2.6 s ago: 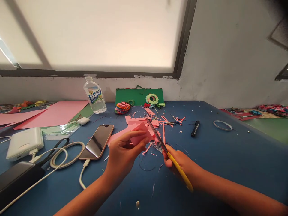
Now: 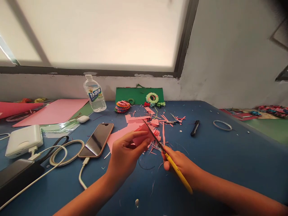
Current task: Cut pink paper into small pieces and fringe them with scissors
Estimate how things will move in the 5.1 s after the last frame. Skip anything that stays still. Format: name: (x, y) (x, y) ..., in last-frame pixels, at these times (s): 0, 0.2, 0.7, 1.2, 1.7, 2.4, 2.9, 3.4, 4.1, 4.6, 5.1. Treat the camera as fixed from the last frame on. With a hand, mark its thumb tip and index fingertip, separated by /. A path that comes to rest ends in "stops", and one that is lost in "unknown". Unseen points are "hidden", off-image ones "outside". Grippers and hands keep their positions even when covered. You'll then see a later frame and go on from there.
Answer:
red and yellow scissors: (165, 152) (164, 152) (168, 138) (176, 134) (181, 131) (178, 132) (172, 154) (169, 161) (166, 162) (166, 154) (166, 152)
stack of pink paper squares: (143, 134) (143, 134) (149, 140) (155, 146) (159, 138) (154, 136) (137, 137) (131, 133) (129, 134) (136, 132) (138, 131)
single pink paper square: hidden hidden hidden hidden (143, 145) (147, 166) stops
left hand: (150, 140)/(148, 135) (150, 140)/(148, 134) (155, 145)/(154, 139) (157, 146)/(155, 136) (145, 136)/(145, 136) (151, 138)/(150, 130) (139, 127)/(141, 125) (130, 120)/(132, 121) (124, 122)/(130, 120) (141, 128)/(139, 121) (145, 130)/(152, 132)
right hand: (158, 161)/(163, 162) (159, 161)/(163, 163) (164, 148)/(164, 152) (161, 148)/(169, 146) (166, 139)/(173, 139) (174, 135)/(169, 143) (192, 146)/(178, 174) (189, 155)/(176, 182) (181, 154)/(173, 184) (182, 146)/(170, 177) (181, 148)/(166, 172)

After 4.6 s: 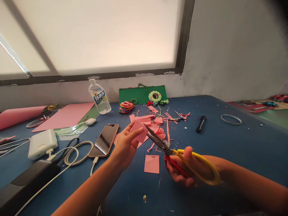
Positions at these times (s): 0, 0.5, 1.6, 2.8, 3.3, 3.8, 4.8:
red and yellow scissors: (170, 152) (169, 149) (170, 153) (188, 124) (174, 139) (176, 142) (186, 123)
stack of pink paper squares: (139, 131) (141, 130) (140, 131) (151, 141) (149, 140) (146, 133) (152, 141)
left hand: (143, 127)/(141, 120) (148, 129)/(154, 131) (147, 135)/(150, 142) (157, 144)/(164, 146) (157, 145)/(161, 145) (156, 136)/(159, 135) (160, 146)/(162, 149)
right hand: (185, 143)/(175, 173) (184, 145)/(171, 169) (187, 152)/(174, 174) (194, 124)/(183, 140) (183, 144)/(173, 154) (167, 152)/(176, 145) (174, 131)/(180, 130)

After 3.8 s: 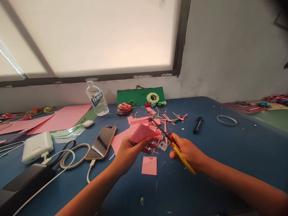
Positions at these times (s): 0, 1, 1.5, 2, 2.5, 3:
red and yellow scissors: (172, 143) (182, 124) (179, 127) (180, 155) (183, 161) (183, 163)
stack of pink paper squares: (143, 134) (149, 143) (138, 132) (138, 141) (138, 147) (137, 151)
stack of pink paper squares: hidden (165, 134) (173, 137) stops
left hand: (152, 137)/(155, 137) (157, 147)/(159, 150) (145, 132)/(148, 133) (145, 148)/(150, 150) (144, 157)/(149, 159) (143, 157)/(147, 162)
right hand: (164, 153)/(173, 146) (171, 132)/(176, 131) (178, 132)/(176, 136) (208, 151)/(189, 176) (218, 158)/(192, 181) (213, 162)/(194, 182)

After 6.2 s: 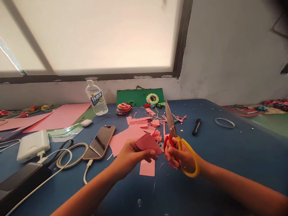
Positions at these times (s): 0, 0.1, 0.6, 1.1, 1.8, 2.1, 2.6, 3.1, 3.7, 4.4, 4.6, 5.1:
red and yellow scissors: (174, 135) (174, 137) (178, 135) (182, 131) (179, 131) (177, 132) (178, 132) (178, 133) (178, 133) (177, 130) (174, 131) (180, 118)
stack of pink paper squares: (148, 144) (149, 145) (153, 148) (155, 145) (152, 144) (152, 146) (151, 144) (152, 145) (152, 145) (157, 159) (160, 167) (162, 156)
stack of pink paper squares: (171, 138) (171, 138) (171, 138) (171, 138) (171, 138) (171, 138) (171, 138) (171, 138) (171, 138) (171, 138) (171, 138) (180, 128)
left hand: (157, 152)/(158, 152) (159, 155)/(158, 154) (162, 156)/(159, 159) (155, 143)/(159, 146) (147, 136)/(149, 140) (147, 136)/(148, 138) (146, 135)/(151, 138) (151, 140)/(153, 135) (152, 140)/(155, 139) (159, 158)/(159, 160) (161, 163)/(162, 167) (166, 152)/(163, 156)
right hand: (167, 148)/(170, 154) (163, 155)/(168, 155) (162, 155)/(172, 149) (165, 143)/(174, 142) (164, 147)/(174, 142) (163, 149)/(173, 143) (164, 148)/(173, 145) (164, 148)/(173, 145) (163, 147)/(173, 145) (169, 138)/(173, 133) (171, 141)/(174, 133) (173, 133)/(177, 123)

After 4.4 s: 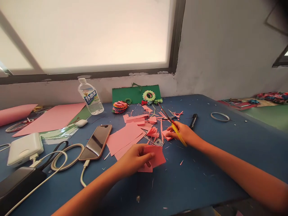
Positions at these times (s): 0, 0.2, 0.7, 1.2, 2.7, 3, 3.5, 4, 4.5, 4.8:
red and yellow scissors: (173, 125) (170, 127) (176, 114) (194, 106) (164, 157) (167, 152) (166, 155) (166, 155) (165, 155) (169, 142)
stack of pink paper squares: (155, 155) (157, 162) (160, 152) (178, 141) stops
stack of pink paper squares: (167, 135) (167, 135) (171, 124) (178, 116) (134, 133) (130, 126) (135, 134) (138, 134) (138, 133) (147, 142)
left hand: (156, 154)/(156, 156) (158, 159)/(159, 162) (163, 148)/(160, 152) (180, 130)/(178, 125) (137, 133)/(142, 132) (135, 129)/(136, 131) (143, 141)/(140, 146) (144, 141)/(147, 144) (146, 140)/(150, 141) (155, 147)/(159, 149)
right hand: (165, 134)/(170, 129) (168, 137)/(171, 128) (170, 129)/(174, 118) (177, 120)/(186, 116) (179, 168)/(169, 174) (190, 159)/(168, 173) (192, 160)/(168, 175) (187, 160)/(166, 175) (168, 164)/(169, 174) (173, 147)/(171, 162)

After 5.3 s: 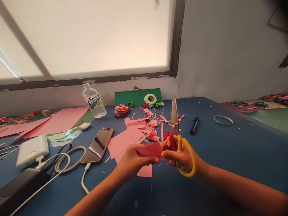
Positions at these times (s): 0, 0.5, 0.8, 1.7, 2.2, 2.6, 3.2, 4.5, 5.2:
red and yellow scissors: (176, 133) (182, 126) (180, 127) (178, 129) (183, 123) (188, 121) (188, 121) (187, 116) (185, 118)
stack of pink paper squares: (150, 150) (153, 143) (152, 143) (155, 147) (152, 145) (150, 144) (155, 146) (152, 130) (147, 132)
small pink paper square: hidden hidden hidden hidden (166, 138) (167, 133) (168, 135) (173, 124) (169, 126)
left hand: (160, 160)/(157, 160) (150, 143)/(151, 147) (150, 144)/(147, 148) (153, 145)/(154, 134) (151, 144)/(152, 134) (150, 142)/(150, 134) (157, 143)/(156, 138) (160, 134)/(157, 129) (159, 130)/(160, 134)
right hand: (160, 155)/(169, 148) (166, 136)/(175, 136) (164, 138)/(173, 138) (162, 145)/(171, 142) (167, 136)/(174, 136) (171, 131)/(179, 131) (170, 135)/(179, 131) (173, 124)/(181, 124) (170, 129)/(178, 127)

